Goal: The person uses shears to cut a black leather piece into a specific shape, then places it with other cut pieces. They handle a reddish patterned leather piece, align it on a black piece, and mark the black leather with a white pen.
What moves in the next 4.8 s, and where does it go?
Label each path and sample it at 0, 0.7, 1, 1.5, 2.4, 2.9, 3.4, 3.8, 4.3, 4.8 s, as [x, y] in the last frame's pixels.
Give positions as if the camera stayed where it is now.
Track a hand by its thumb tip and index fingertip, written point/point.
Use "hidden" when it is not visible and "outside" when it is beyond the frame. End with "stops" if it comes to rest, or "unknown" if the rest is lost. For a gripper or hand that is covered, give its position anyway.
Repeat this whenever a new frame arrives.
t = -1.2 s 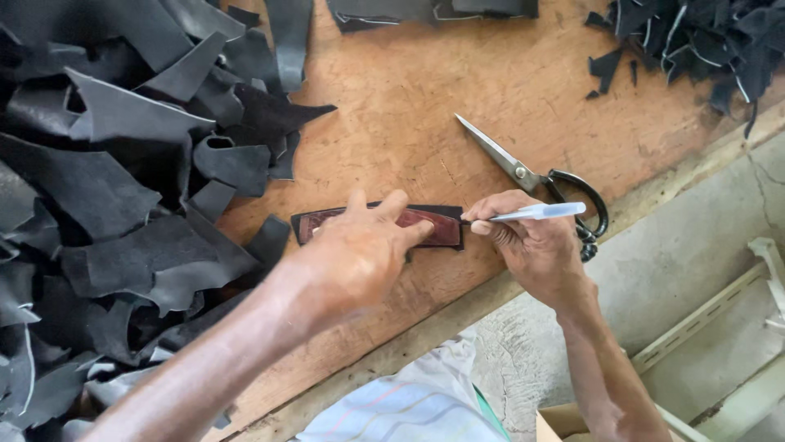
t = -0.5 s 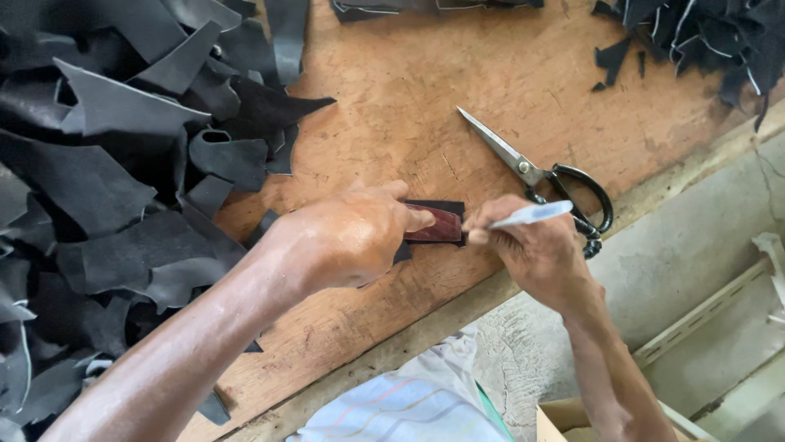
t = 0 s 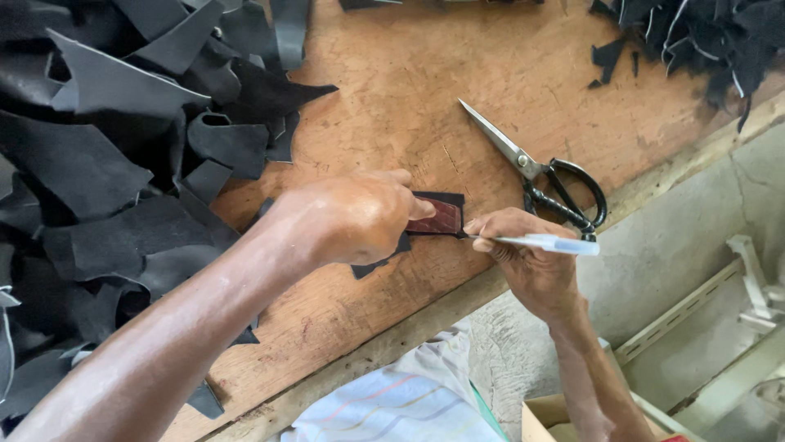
white pen: [537, 242] [481, 257] [535, 246] [530, 246] [472, 242] [471, 247] [458, 242] [399, 245] [408, 246] [362, 247]
left hand: [373, 237]/[433, 211] [377, 238]/[421, 221] [371, 236]/[425, 213] [376, 233]/[432, 210] [358, 215]/[382, 223] [357, 213]/[380, 221] [353, 212]/[373, 221] stops
right hand: [473, 244]/[481, 238] [429, 247]/[428, 233] [472, 245]/[477, 237] [472, 248]/[475, 239] [418, 234]/[412, 228] [419, 231]/[409, 224] [409, 234]/[399, 225] [356, 240]/[345, 231] [358, 236]/[342, 226] [306, 242]/[305, 234]

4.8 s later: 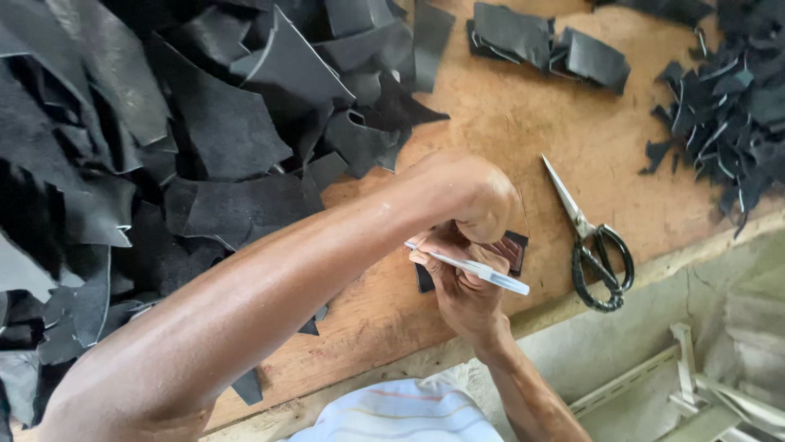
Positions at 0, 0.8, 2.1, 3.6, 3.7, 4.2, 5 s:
white pen: [472, 266] [525, 272] [518, 234] [550, 259] [547, 258] [536, 242] [553, 246]
reddish patterned leather piece: [505, 249] [505, 249] [482, 243] [555, 184] stops
left hand: [455, 233]/[457, 243] [461, 235]/[460, 243] [467, 263]/[505, 209] [440, 279]/[473, 252] [439, 279]/[472, 251] [452, 274]/[471, 250] [450, 275]/[469, 252]
right hand: [416, 250]/[418, 242] [478, 261]/[469, 248] [513, 277]/[535, 229] [502, 262]/[509, 251] [501, 261]/[508, 251] [494, 249]/[499, 240] [495, 234]/[497, 229]

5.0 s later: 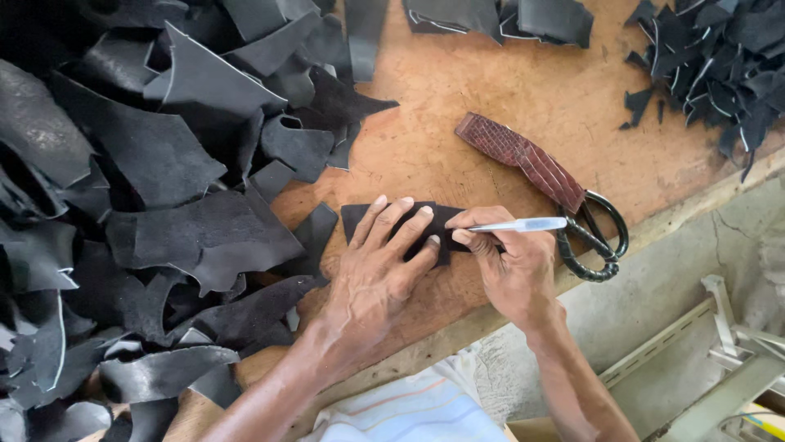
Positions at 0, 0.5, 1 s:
white pen: [515, 225] [504, 204] [507, 202]

